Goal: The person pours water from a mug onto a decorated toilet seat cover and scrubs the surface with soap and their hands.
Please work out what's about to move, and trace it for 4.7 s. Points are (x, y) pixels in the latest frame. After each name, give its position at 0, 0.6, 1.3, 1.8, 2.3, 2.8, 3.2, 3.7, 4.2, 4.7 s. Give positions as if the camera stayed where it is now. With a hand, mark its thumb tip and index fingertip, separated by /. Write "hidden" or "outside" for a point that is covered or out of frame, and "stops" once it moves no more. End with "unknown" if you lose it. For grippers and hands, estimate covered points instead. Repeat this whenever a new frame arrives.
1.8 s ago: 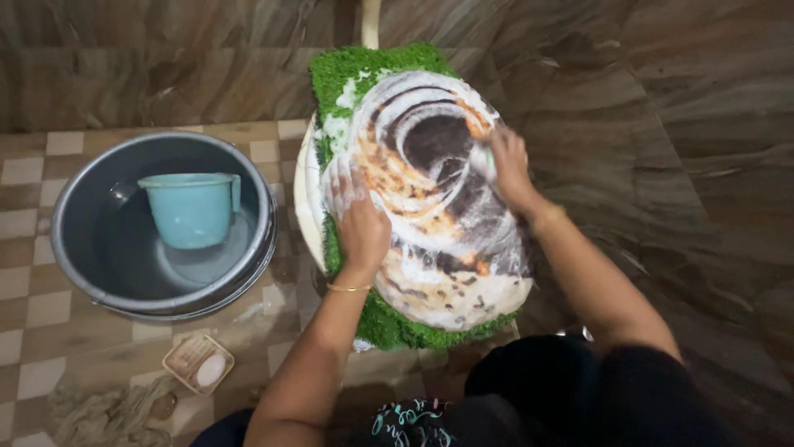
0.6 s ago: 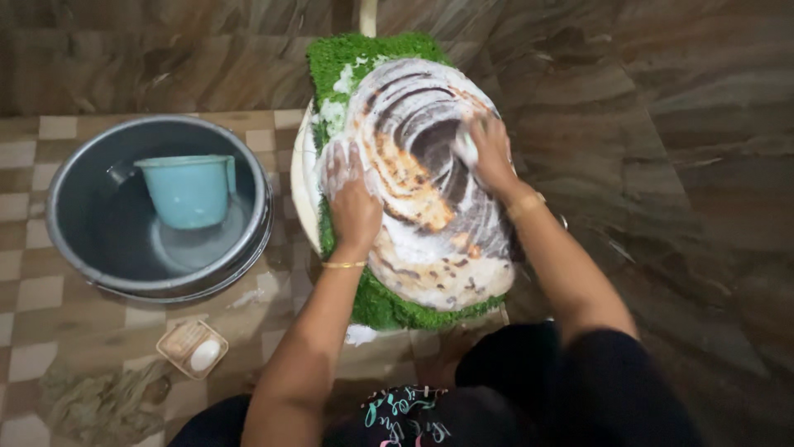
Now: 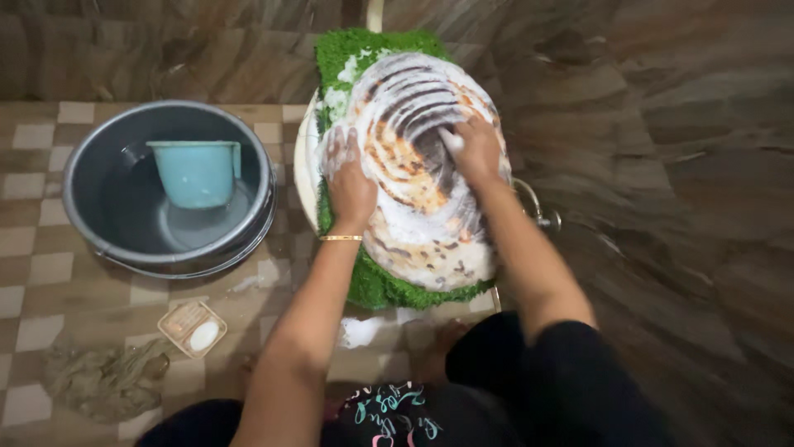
pale green soap bar: (452, 140) (445, 124) (445, 124) (445, 124) (445, 124) (445, 124) (435, 134) (423, 146) (446, 132) (465, 121)
grey steel wool scrubber: hidden (478, 147) (439, 151) (333, 195) (255, 290) (190, 321) stops
left hand: (358, 172)/(351, 130) (356, 171)/(351, 133) (362, 165)/(358, 137) (322, 180)/(327, 158) (250, 270)/(252, 258) (261, 266)/(250, 268) (404, 188)/(395, 177) (399, 170)/(386, 158) (398, 173)/(383, 148) (395, 177)/(381, 146)
right hand: (446, 140)/(453, 133) (466, 136)/(462, 138) (439, 148)/(447, 151) (337, 193)/(337, 180) (272, 240)/(275, 229) (374, 194)/(377, 165) (430, 158)/(427, 141) (420, 175)/(427, 146) (441, 112)/(441, 112) (461, 120)/(466, 116)

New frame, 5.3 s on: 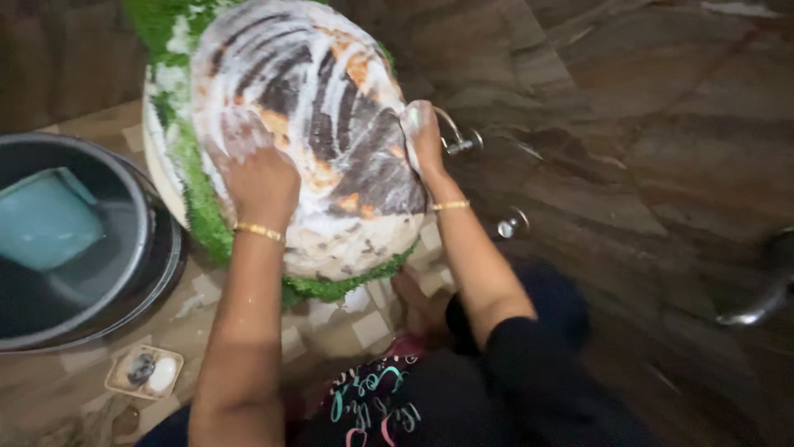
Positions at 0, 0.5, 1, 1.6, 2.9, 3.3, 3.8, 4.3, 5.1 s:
pale green soap bar: (411, 119) (465, 146) (462, 141) (457, 139) (463, 153) stops
left hand: (283, 149)/(251, 111) (338, 138)/(307, 102) (337, 133)/(306, 99) (338, 132)/(305, 99) (285, 148)/(276, 117) (280, 140)/(248, 110) (277, 138)/(224, 105) (281, 146)/(221, 113) (282, 149)/(216, 117)
right hand: (408, 117)/(414, 108) (460, 144)/(455, 147) (465, 133)/(453, 145) (464, 130)/(461, 127) (351, 141)/(351, 111) (326, 203)/(317, 174) (298, 193)/(286, 166) (249, 139)/(237, 100) (240, 74)/(236, 42)

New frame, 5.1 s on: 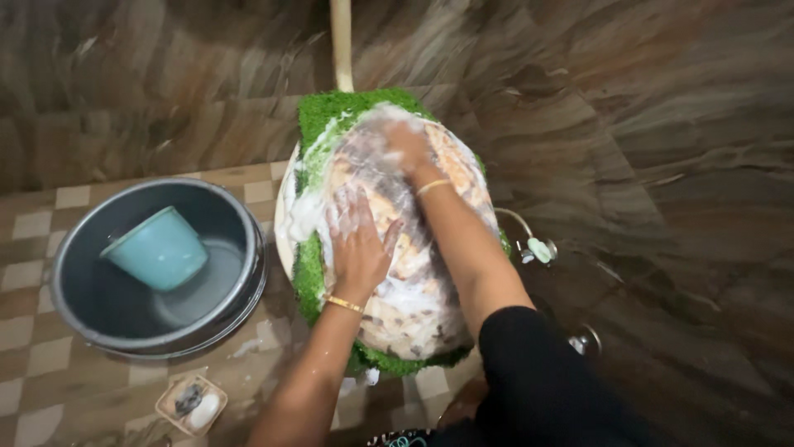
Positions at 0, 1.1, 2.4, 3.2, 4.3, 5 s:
oval brown and orange patterned mat: (404, 231) (404, 231) (395, 218) (404, 215) stops
left hand: (401, 222)/(356, 191) (397, 217)/(357, 192) (407, 222)/(413, 207) (375, 202)/(375, 172) (427, 210)/(446, 199) (419, 166)/(424, 154)
right hand: (368, 157)/(370, 133) (441, 295)/(443, 255) (462, 232)/(480, 206) (460, 224)/(466, 206) (494, 222)/(494, 207) (459, 227)/(476, 206)

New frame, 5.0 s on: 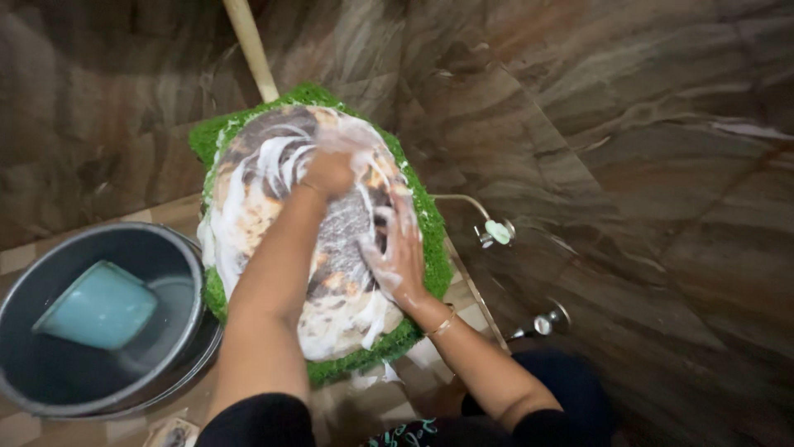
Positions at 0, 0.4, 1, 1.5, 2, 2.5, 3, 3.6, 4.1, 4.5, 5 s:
left hand: (348, 168)/(355, 155) (337, 263)/(350, 230) (279, 238)/(283, 199) (282, 194)/(268, 160) (360, 271)/(356, 235) (375, 302)/(379, 265) (318, 307)/(316, 267) (302, 292)/(297, 249) (312, 215)/(296, 180) (380, 221)/(383, 181) (377, 267)/(393, 219)
right hand: (368, 236)/(384, 212) (373, 234)/(384, 211) (359, 241)/(368, 222) (362, 240)/(374, 232) (378, 234)/(381, 217) (392, 229)/(383, 222) (396, 230)/(383, 227) (409, 241)/(392, 227) (421, 240)/(400, 218) (423, 244)/(405, 216) (421, 234)/(403, 204)

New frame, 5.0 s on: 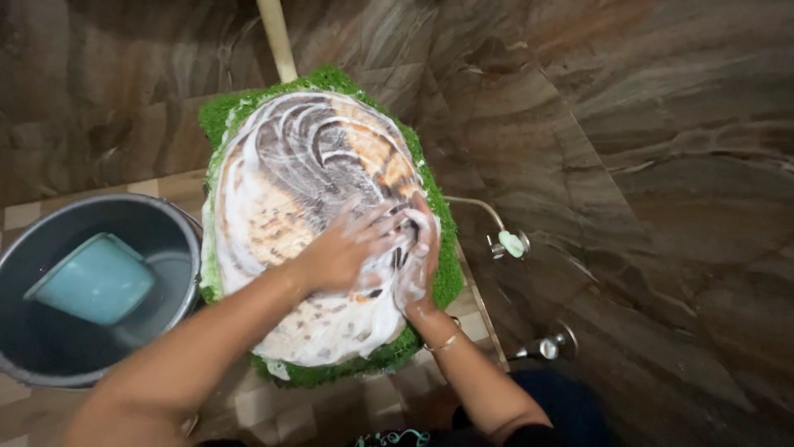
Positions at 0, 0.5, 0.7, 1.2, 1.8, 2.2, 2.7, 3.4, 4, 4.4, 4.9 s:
left hand: (378, 272)/(397, 222) (309, 222)/(311, 177) (368, 286)/(385, 244) (287, 268)/(280, 228) (294, 228)/(281, 198) (291, 238)/(264, 209) (294, 242)/(248, 210) (299, 240)/(255, 210) (294, 239)/(251, 206) (287, 238)/(238, 208) (289, 237)/(240, 210)
right hand: (428, 245)/(408, 209) (417, 234)/(397, 215) (419, 238)/(401, 215) (377, 240)/(382, 221) (342, 297)/(350, 249) (330, 208)/(342, 171) (307, 197)/(312, 161) (337, 165)/(346, 133) (323, 134)/(323, 116) (297, 239)/(281, 205) (352, 219)/(352, 183)

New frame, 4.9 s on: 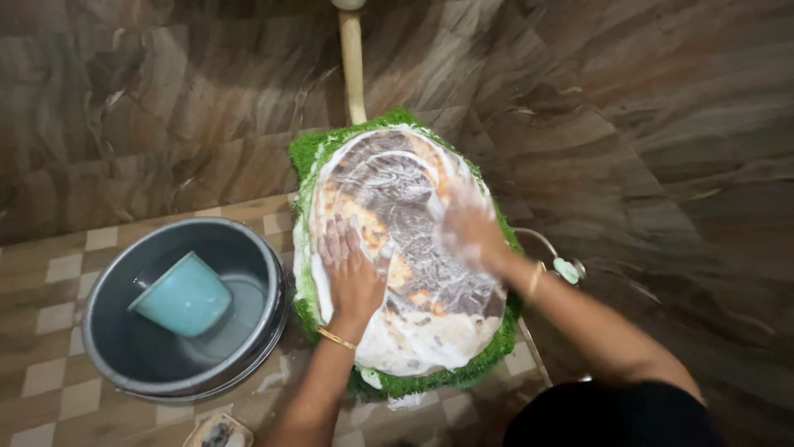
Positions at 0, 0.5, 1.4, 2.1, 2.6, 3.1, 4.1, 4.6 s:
left hand: (390, 247)/(348, 221) (387, 247)/(349, 221) (389, 249)/(358, 222) (390, 248)/(360, 221) (383, 248)/(357, 221) (374, 242)/(360, 220) (320, 232)/(324, 220) (286, 236)/(321, 213)
right hand: (436, 236)/(436, 204) (419, 181)/(423, 152) (424, 277)/(413, 242) (422, 299)/(411, 276) (455, 252)/(453, 230) (456, 211)/(458, 183) (427, 362)/(434, 349) (461, 265)/(456, 235)

